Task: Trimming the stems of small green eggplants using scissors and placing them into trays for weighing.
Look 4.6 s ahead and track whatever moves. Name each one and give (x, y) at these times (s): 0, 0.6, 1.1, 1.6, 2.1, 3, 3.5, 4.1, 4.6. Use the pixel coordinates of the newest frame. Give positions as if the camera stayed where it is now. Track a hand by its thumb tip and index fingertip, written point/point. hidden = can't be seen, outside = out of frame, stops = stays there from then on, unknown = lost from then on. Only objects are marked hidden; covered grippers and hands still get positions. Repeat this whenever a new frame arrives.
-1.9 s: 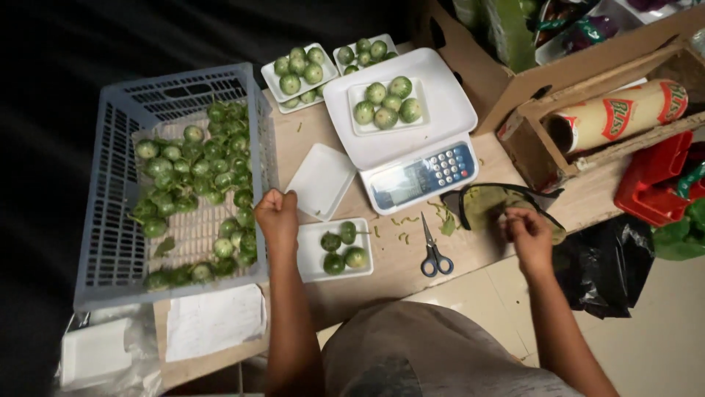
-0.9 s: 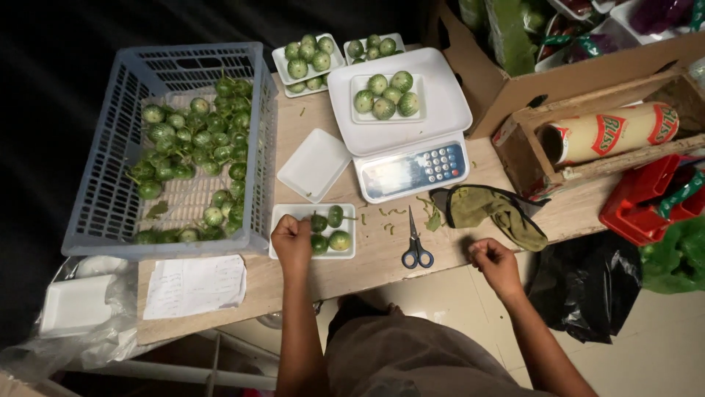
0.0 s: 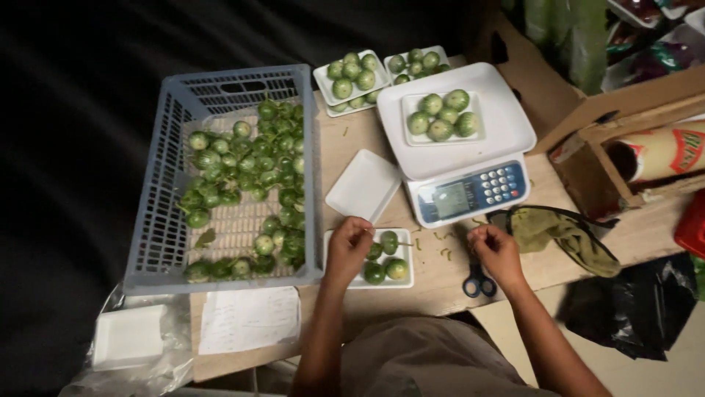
small pale green eggplant: (447, 115) (447, 115) (450, 112) (406, 127) (356, 199) (340, 194) stops
small dark green eggplant: hidden hidden hidden hidden hidden hidden hidden (213, 143) (263, 100)
left hand: (369, 233)/(369, 228) (369, 251)/(370, 247) (373, 248)/(374, 245) (297, 228)/(305, 214) (265, 175)/(257, 168) (315, 133)/(311, 129) (258, 106)/(257, 106) (225, 139)/(224, 142) (264, 112)/(255, 84)
right hand: (474, 236)/(472, 236) (461, 116)/(457, 104) (461, 123)/(450, 105) (418, 139)/(414, 120) (359, 207)/(362, 193) (366, 212)/(361, 200) (368, 220)/(364, 212) (359, 216)/(354, 210) (367, 221)/(362, 216)

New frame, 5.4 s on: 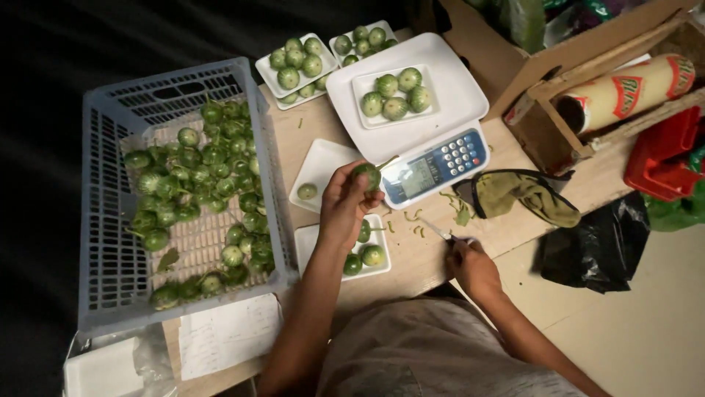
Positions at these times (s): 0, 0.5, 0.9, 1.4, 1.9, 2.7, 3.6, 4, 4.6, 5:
blue-handled scissors: (449, 238) (452, 234) (454, 232) (457, 242) (450, 234) (472, 221) (460, 239) (467, 239) (452, 235) (452, 232)
small dark green eggplant: (367, 176) (376, 180) (365, 189) (375, 194) (409, 195) (453, 196) (443, 209) (443, 218) (389, 84) (388, 85)
left hand: (363, 176)/(364, 164) (363, 168)/(376, 179) (353, 178)/(362, 189) (370, 186)/(371, 189) (415, 191)/(408, 184) (462, 200)/(458, 183) (450, 211)/(451, 200) (451, 216)/(452, 206) (405, 110)/(397, 87) (405, 101)/(400, 81)
right hand: (450, 260)/(456, 250) (467, 242)/(461, 229) (476, 236)/(473, 221) (470, 266)/(460, 252) (440, 257)/(438, 242) (462, 225)/(448, 233) (448, 239)/(443, 253) (452, 236)/(448, 249) (448, 258)/(466, 250) (450, 253)/(456, 250)

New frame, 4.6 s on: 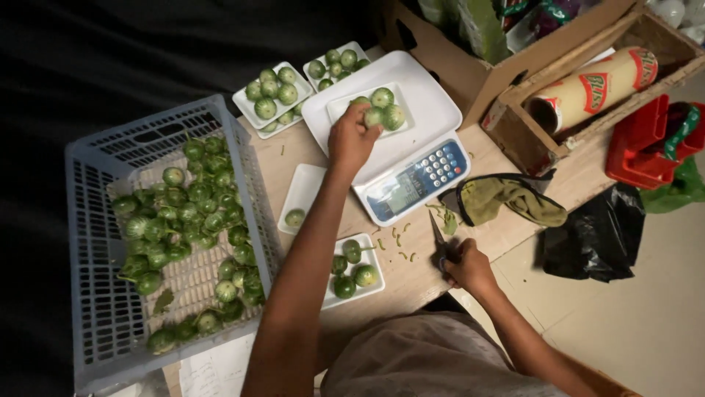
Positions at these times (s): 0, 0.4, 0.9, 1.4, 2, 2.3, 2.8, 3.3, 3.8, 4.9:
left hand: (380, 128)/(369, 107) (380, 118)/(373, 99) (357, 105)/(355, 88) (286, 120)/(279, 104) (292, 138)/(289, 125) (338, 141)/(334, 125) (349, 141)/(338, 122) (341, 138)/(339, 120) (342, 126)/(342, 108) (339, 141)/(354, 121)
right hand: (440, 267)/(457, 258) (442, 263)/(448, 259) (443, 257)/(453, 250) (434, 248)/(438, 244) (420, 175)/(417, 173) (407, 126)/(401, 111) (396, 133)/(392, 111) (394, 137)/(390, 115) (400, 133)/(391, 112) (382, 125)/(371, 105)

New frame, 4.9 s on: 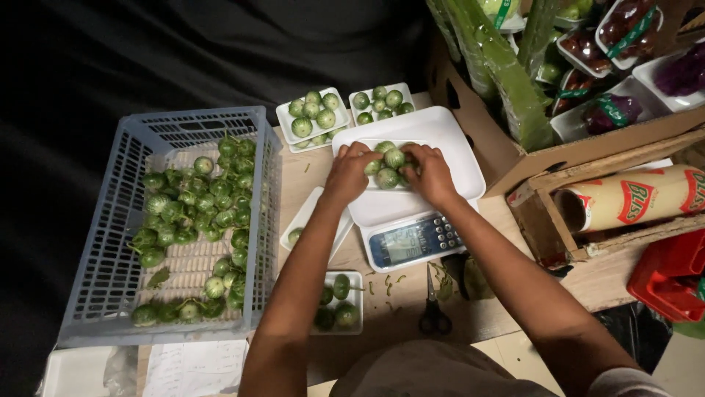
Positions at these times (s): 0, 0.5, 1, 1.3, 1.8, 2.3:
white foam tray of green eggplants: (390, 164) (391, 165) (393, 166) (393, 164) (377, 97) (382, 92)
small dark green eggplant: (384, 150) (385, 151) (383, 152) (383, 150) (367, 84) (372, 81)
left hand: (362, 174)/(382, 159) (357, 173)/(362, 148) (356, 158)/(353, 163) (367, 157)/(355, 166) (355, 94)/(336, 104) (367, 88)/(362, 103)
right hand: (407, 170)/(402, 149) (423, 163)/(422, 144) (428, 166)/(434, 159) (426, 162)/(433, 158) (405, 98)/(416, 91) (407, 91)/(411, 91)

